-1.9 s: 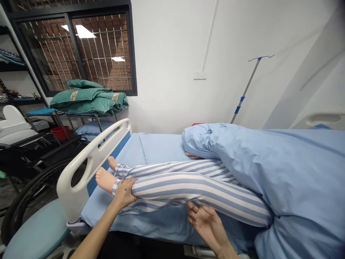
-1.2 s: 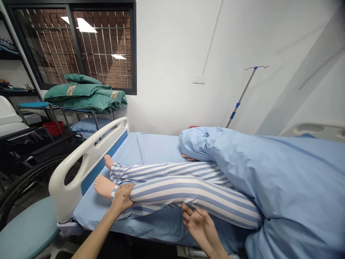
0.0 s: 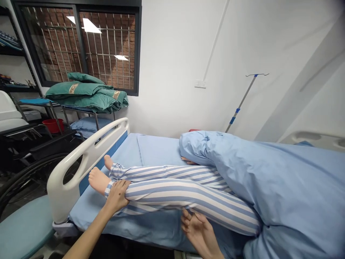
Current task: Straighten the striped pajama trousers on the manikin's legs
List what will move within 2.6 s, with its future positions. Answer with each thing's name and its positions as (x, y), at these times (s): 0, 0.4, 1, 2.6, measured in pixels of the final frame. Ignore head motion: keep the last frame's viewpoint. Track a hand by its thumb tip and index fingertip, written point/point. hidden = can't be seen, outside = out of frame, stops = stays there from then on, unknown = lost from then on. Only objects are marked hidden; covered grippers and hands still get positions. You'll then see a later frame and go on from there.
manikin leg in striped pajamas: (178, 193) (180, 190) (179, 195) (168, 210)
left hand: (124, 197)/(131, 185) (133, 201)/(137, 187) (130, 201)/(136, 188) (116, 205)/(122, 193)
right hand: (194, 215)/(191, 216) (200, 209)/(198, 213) (197, 215)/(193, 215) unknown

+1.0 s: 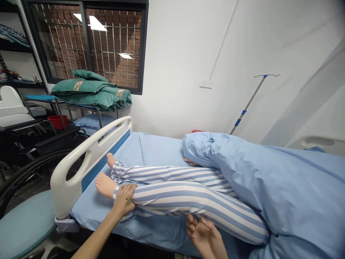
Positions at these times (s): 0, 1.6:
manikin leg in striped pajamas: (182, 197) (169, 212)
left hand: (132, 200)/(137, 187) (117, 204)/(124, 193)

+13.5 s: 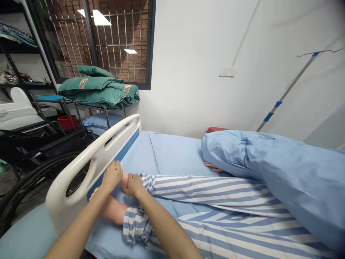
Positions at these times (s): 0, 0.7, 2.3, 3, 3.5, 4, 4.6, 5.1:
left hand: (119, 167)/(119, 164) (121, 165)/(119, 165) (119, 165)/(115, 167) (117, 169)/(115, 170) (120, 165)/(121, 165) (116, 168)/(114, 168) (120, 164)/(120, 165) (116, 169)/(112, 166)

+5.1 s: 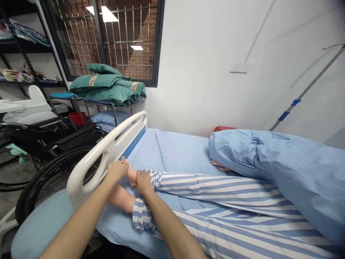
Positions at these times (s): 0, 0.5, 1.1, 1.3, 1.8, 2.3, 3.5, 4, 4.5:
manikin leg in striped pajamas: (206, 233) (211, 234) (201, 232) (202, 234) (206, 232) (208, 236) (211, 237) (210, 236) (212, 243)
right hand: (133, 184)/(138, 174) (119, 215)/(126, 198) (125, 216)/(129, 197) (124, 217)/(128, 198) (124, 218)/(128, 198) (124, 218)/(129, 197) (124, 216)/(129, 198) (123, 217)/(129, 198) (130, 189)/(132, 182)

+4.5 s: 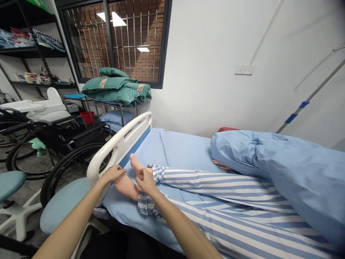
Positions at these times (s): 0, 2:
manikin leg in striped pajamas: (206, 222) (199, 213)
left hand: (126, 168)/(122, 172) (138, 168)/(133, 172)

